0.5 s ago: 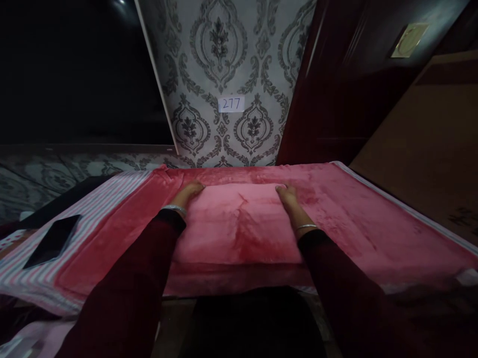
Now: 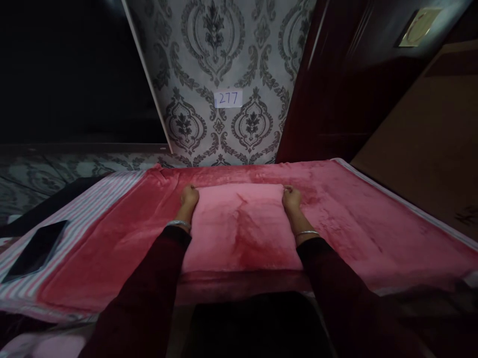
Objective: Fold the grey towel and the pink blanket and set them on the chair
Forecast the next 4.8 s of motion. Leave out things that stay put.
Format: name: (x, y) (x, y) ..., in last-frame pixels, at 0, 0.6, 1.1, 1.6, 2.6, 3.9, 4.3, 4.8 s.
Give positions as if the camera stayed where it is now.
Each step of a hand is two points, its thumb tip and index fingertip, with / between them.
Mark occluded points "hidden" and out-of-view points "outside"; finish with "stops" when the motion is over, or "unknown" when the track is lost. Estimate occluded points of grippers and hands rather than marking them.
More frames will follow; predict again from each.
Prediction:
left hand: (197, 191)/(198, 189) (193, 200)/(187, 197) (186, 235)/(182, 220) (202, 232)/(199, 214) (229, 245)/(222, 223) (244, 246)/(242, 225) (244, 245)/(242, 226) (244, 208)/(238, 191)
right hand: (283, 189)/(280, 187) (291, 202)/(291, 196) (298, 230)/(300, 216) (285, 235)/(284, 214) (258, 245)/(259, 225) (249, 241)/(245, 224) (250, 240)/(246, 223) (245, 205)/(244, 190)

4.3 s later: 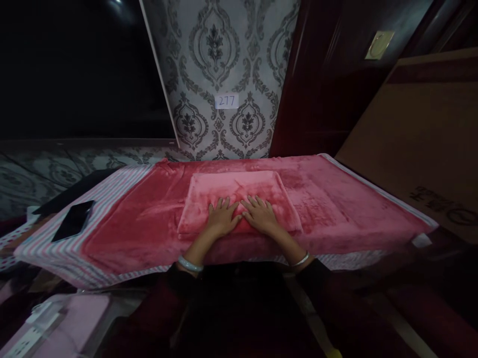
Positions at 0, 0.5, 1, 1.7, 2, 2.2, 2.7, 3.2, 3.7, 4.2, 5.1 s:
left hand: (239, 216)/(238, 203) (239, 189)/(235, 177) (237, 194)/(235, 183) (223, 181)/(220, 174) (215, 181)/(210, 178) (216, 181)/(211, 179) (216, 181)/(209, 177) (213, 180)/(207, 177) (220, 200)/(216, 191) (229, 215)/(226, 201) (197, 235)/(197, 218)
right hand: (244, 213)/(241, 202) (240, 187)/(240, 177) (242, 192)/(239, 184) (250, 178)/(249, 168) (254, 180)/(256, 175) (255, 181)/(256, 176) (256, 181)/(258, 175) (256, 180)/(258, 175) (253, 198)/(253, 188) (250, 214)/(249, 201) (281, 230)/(280, 210)

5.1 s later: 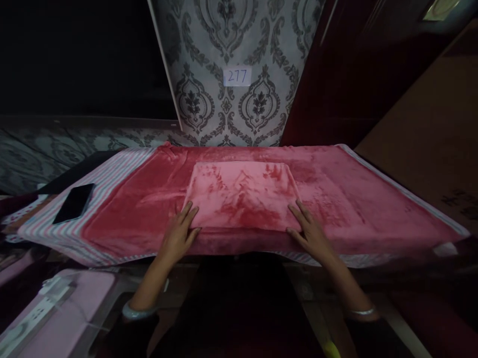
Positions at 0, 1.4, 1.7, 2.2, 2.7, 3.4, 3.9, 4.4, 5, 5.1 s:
left hand: (198, 226)/(199, 208) (184, 226)/(195, 211) (187, 228)/(193, 212) (241, 211)/(240, 196) (239, 214)/(239, 198) (237, 184)/(236, 171) (242, 188)/(241, 177) (235, 182)/(234, 170) (220, 173)/(215, 165) (220, 173)/(215, 165)
right hand: (288, 226)/(288, 206) (309, 229)/(296, 210) (306, 231)/(301, 213) (251, 212)/(248, 197) (252, 213)/(248, 200) (253, 184)/(253, 173) (244, 189)/(244, 178) (253, 179)/(252, 170) (263, 174)/(265, 166) (263, 174)/(265, 166)

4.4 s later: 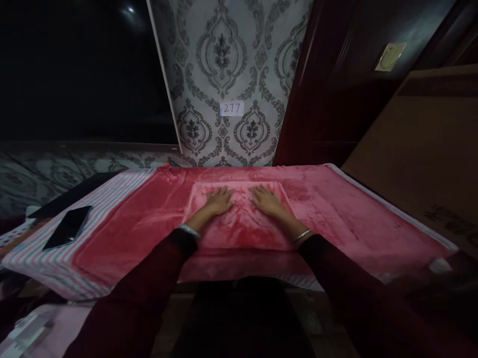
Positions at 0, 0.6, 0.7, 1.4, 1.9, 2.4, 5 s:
left hand: (233, 201)/(231, 189) (219, 193)/(214, 185) (219, 193)/(214, 185) (203, 207)/(198, 197) (186, 224)/(182, 212) (179, 251)/(189, 226) unknown
right hand: (250, 198)/(249, 189) (259, 193)/(261, 185) (259, 193)/(261, 185) (278, 216)/(277, 204) (295, 237)/(293, 220) (300, 254)/(293, 228) (286, 201)/(283, 202)

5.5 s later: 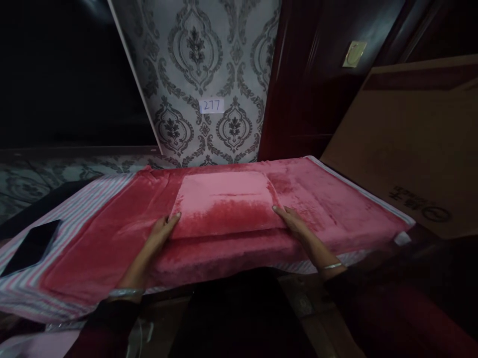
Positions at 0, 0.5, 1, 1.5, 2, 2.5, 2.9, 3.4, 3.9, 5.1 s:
right hand: (272, 207)/(271, 212) (281, 214)/(281, 214) (243, 201)/(246, 188) (243, 204)/(247, 192) (243, 204)/(247, 191) (244, 205)/(247, 191) (238, 186)/(240, 179) (229, 192)/(231, 183) (232, 188)/(234, 181) (233, 215)/(233, 201)

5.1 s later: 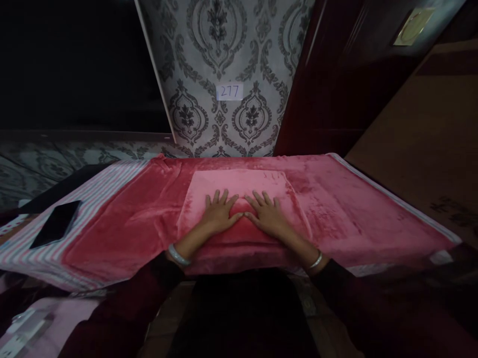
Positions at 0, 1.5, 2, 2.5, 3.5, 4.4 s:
folded pink blanket: (240, 204) (241, 204) (241, 185) (244, 173) (239, 207) (239, 207)
right hand: (244, 211)/(245, 196) (280, 183)/(280, 180) unknown

